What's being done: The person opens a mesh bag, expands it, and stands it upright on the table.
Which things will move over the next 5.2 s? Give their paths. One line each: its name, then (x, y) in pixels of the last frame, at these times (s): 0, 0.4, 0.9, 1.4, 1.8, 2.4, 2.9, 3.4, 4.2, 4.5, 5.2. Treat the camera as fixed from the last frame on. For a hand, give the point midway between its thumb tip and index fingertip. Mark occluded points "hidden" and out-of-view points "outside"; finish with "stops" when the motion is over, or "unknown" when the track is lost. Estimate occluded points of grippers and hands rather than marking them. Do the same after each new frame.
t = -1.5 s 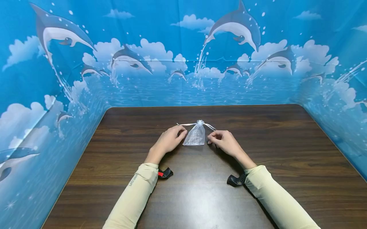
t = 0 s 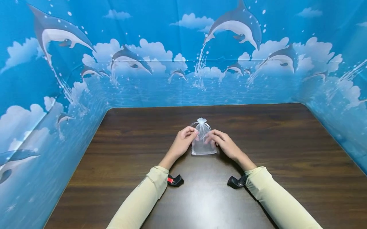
white mesh drawstring bag: (203, 139) (204, 143) (204, 145) (206, 148) (206, 148) (204, 147) (202, 148) (203, 147) (208, 148) stops

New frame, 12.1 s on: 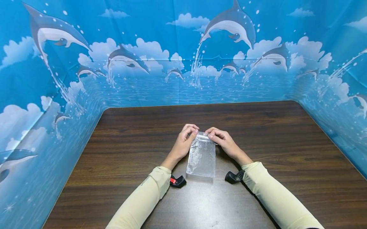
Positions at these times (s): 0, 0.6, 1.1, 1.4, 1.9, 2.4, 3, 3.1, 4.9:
white mesh drawstring bag: (202, 155) (209, 156) (205, 155) (201, 156) (205, 158) (201, 159) (202, 159) (202, 159) (202, 132)
right hand: (205, 138) (210, 138) (211, 139) (210, 143) (209, 141) (206, 142) (210, 142) (209, 142) (217, 122)

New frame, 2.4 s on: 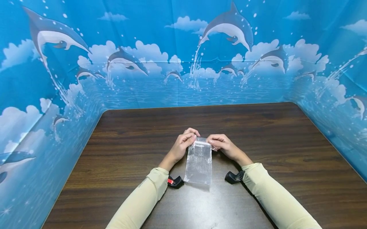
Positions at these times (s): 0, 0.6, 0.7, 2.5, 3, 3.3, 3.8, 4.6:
white mesh drawstring bag: (200, 160) (201, 160) (201, 160) (201, 133) (202, 133) (204, 134) (204, 133) (201, 129)
left hand: (191, 140) (191, 140) (191, 139) (189, 132) (196, 133) (199, 135) (196, 133) (194, 130)
right hand: (205, 144) (209, 144) (208, 144) (216, 124) (203, 137) (204, 135) unknown

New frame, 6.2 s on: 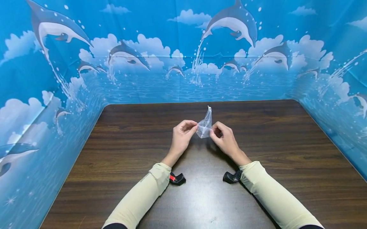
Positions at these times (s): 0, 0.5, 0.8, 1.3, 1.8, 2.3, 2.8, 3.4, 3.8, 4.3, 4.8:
white mesh drawstring bag: (205, 125) (207, 126) (202, 125) (209, 123) (209, 122) (202, 120) (202, 119) (202, 116) (204, 118) (199, 119) (199, 115)
left hand: (194, 126) (196, 127) (197, 127) (194, 129) (193, 126) (194, 131) (189, 130) (187, 128) stops

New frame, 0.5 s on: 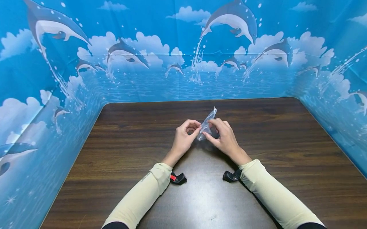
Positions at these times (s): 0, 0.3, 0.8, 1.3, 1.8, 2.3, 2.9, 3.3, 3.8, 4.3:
white mesh drawstring bag: (207, 124) (202, 124) (208, 121) (208, 121) (201, 118) (201, 117) (201, 115) (203, 116) (199, 117) (199, 113)
left hand: (196, 126) (196, 126) (194, 127) (193, 125) (194, 129) (189, 129) (186, 126) stops
right hand: (201, 128) (203, 130) (206, 130) (205, 130) (208, 128) (210, 125) (207, 124) (206, 124) (205, 126) (209, 126)

